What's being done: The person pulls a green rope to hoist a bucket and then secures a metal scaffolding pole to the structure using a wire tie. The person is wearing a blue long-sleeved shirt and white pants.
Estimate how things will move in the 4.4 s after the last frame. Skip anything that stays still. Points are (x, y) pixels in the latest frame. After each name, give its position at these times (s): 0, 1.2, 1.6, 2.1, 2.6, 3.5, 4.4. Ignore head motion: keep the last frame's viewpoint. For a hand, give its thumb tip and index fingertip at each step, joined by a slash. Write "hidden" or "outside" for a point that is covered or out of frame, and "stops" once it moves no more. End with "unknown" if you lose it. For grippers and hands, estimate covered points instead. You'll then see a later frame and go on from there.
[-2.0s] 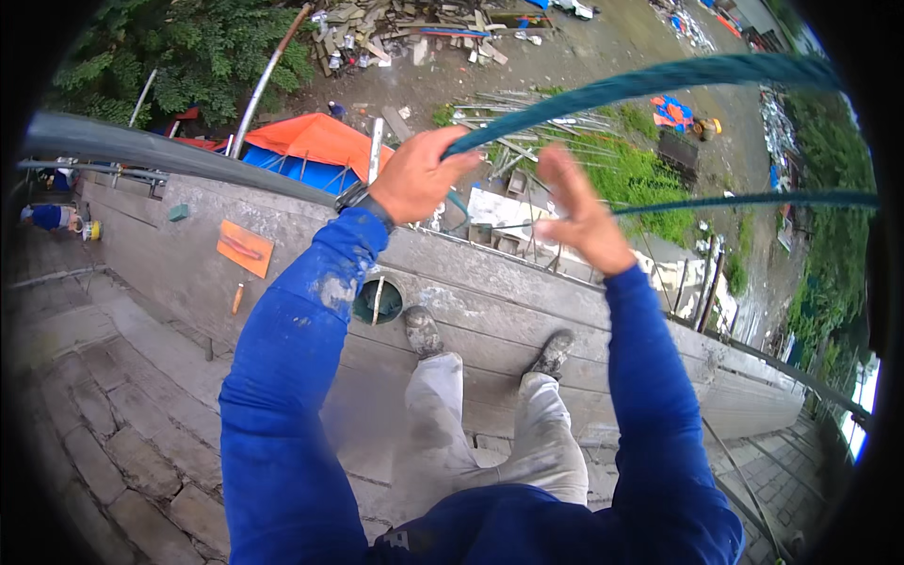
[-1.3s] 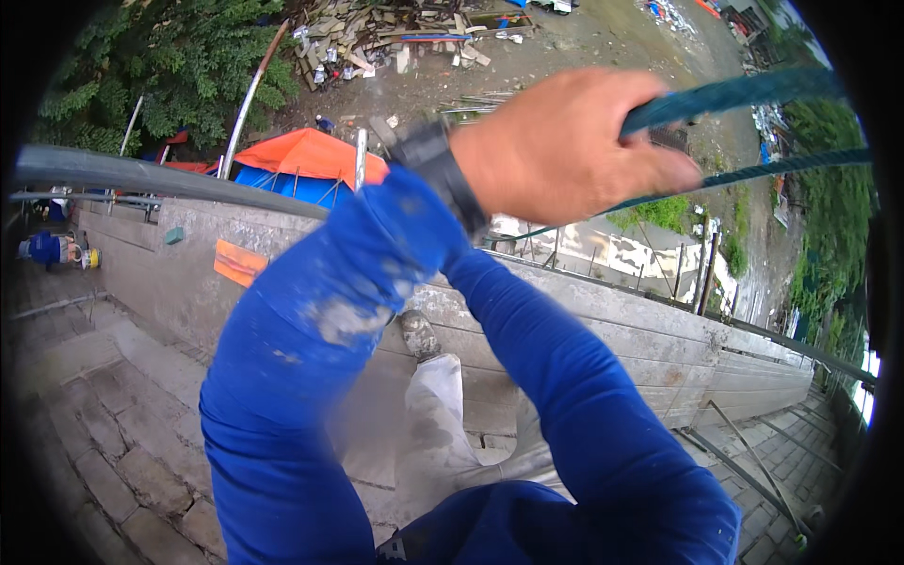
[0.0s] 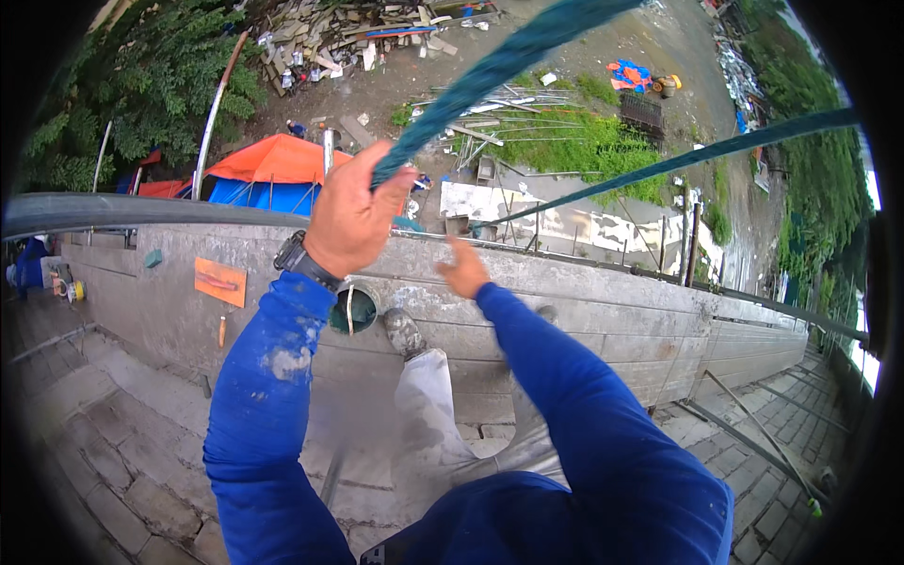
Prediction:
green rope: (445, 110) (452, 109) (498, 45) (424, 98) (431, 70) (428, 28) (392, 9)
left hand: (413, 168)/(398, 168) (306, 109)/(335, 51) (504, 103)/(463, 118) (312, 221)/(309, 219) (325, 159)/(322, 152) (351, 93)/(344, 89) (301, 96)/(299, 94)
right hand: (437, 266)/(448, 236) (349, 178)/(353, 177) (402, 254)/(412, 227) (597, 191)/(616, 177) (536, 218)/(536, 229) (402, 345)/(413, 360) (336, 341)/(353, 350)

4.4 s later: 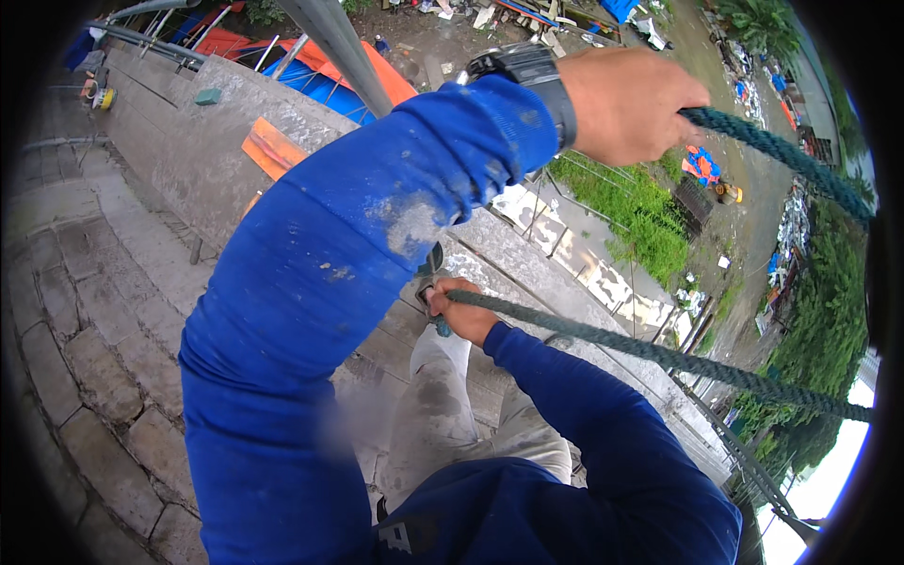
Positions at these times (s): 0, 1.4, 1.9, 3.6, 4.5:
green rope: (749, 134) (798, 206) (823, 217) (757, 171) (783, 191)
left hand: (694, 139)/(674, 121) (756, 217)/(745, 200) (791, 226)/(798, 188) (697, 184)/(690, 163) (716, 191)/(707, 182)
right hand: (429, 294)/(439, 310) (408, 291)/(404, 306) (384, 277)/(385, 290) (417, 293)/(429, 302) (410, 230)/(413, 246)

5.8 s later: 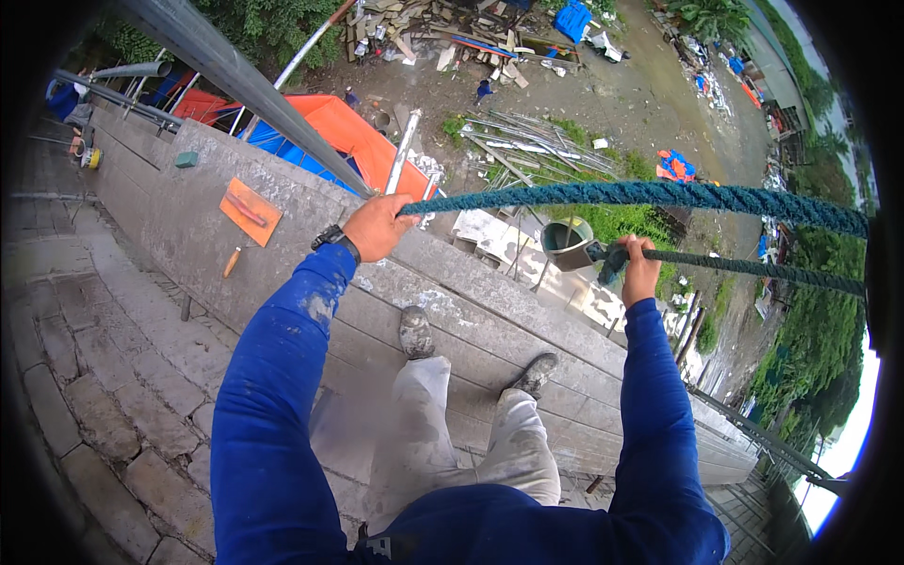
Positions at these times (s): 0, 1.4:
green rope: (593, 192) (726, 264)
dark green bucket: (568, 243) (528, 270)
left hand: (414, 218)/(413, 210) (649, 271)/(660, 250)
right hand: (630, 239)/(627, 247) (707, 251)/(728, 235)

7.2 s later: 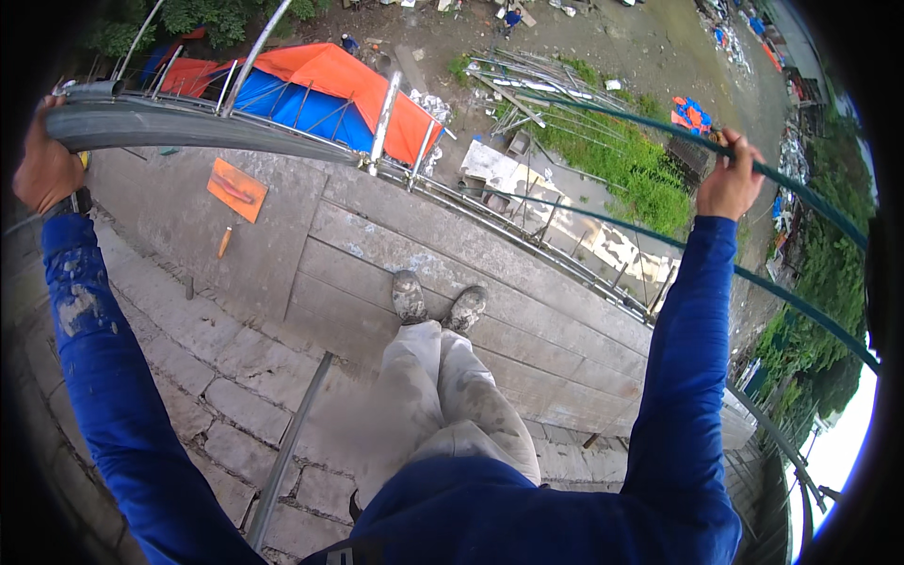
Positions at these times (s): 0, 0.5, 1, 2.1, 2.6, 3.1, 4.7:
green rope: (699, 141) (698, 150) (691, 151) (725, 148) (700, 147) (702, 132) (678, 161)
right hand: (742, 139)/(740, 137) (719, 147)/(728, 147) (713, 157)/(721, 156) (777, 157)/(772, 148) (751, 154)/(749, 150) (745, 146)/(745, 142) (715, 157)/(711, 155)

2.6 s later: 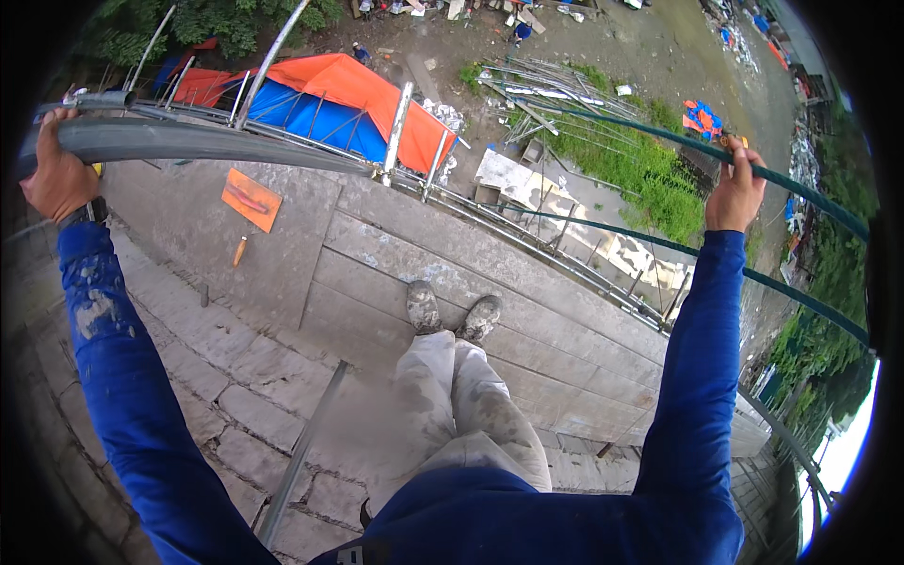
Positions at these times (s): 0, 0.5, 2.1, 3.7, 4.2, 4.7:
green rope: (713, 153) (714, 136) (692, 167) (778, 165) (753, 182) (798, 140)
right hand: (763, 158)/(762, 153) (757, 150)/(757, 145) (728, 163)/(725, 160) (829, 180)/(818, 170) (746, 158)/(732, 165) (842, 154)/(835, 143)

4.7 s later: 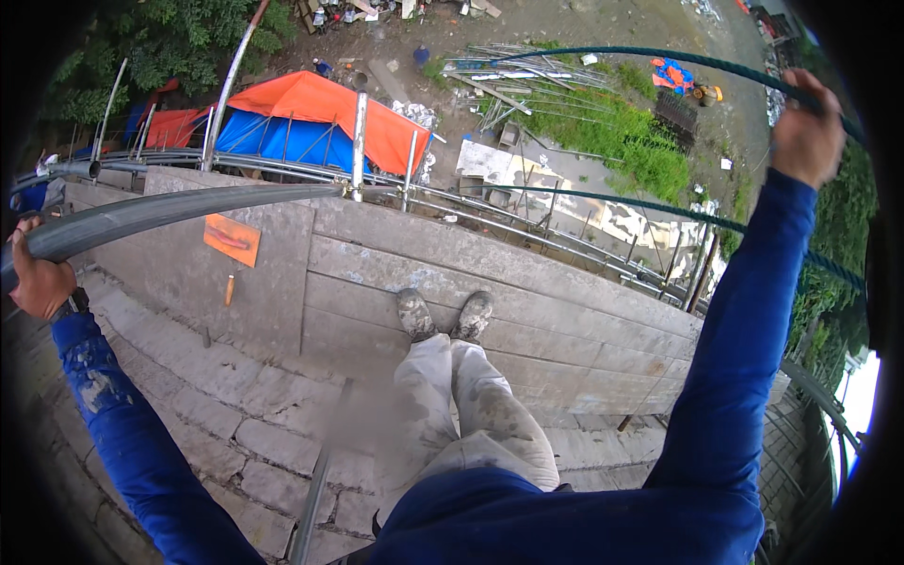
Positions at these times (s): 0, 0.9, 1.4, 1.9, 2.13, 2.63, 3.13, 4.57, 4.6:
green rope: (763, 79) (728, 124) (766, 164) (797, 206) (775, 233) (760, 225) (749, 216) stops
right hand: (814, 86)/(804, 75) (785, 110)/(777, 121) unknown

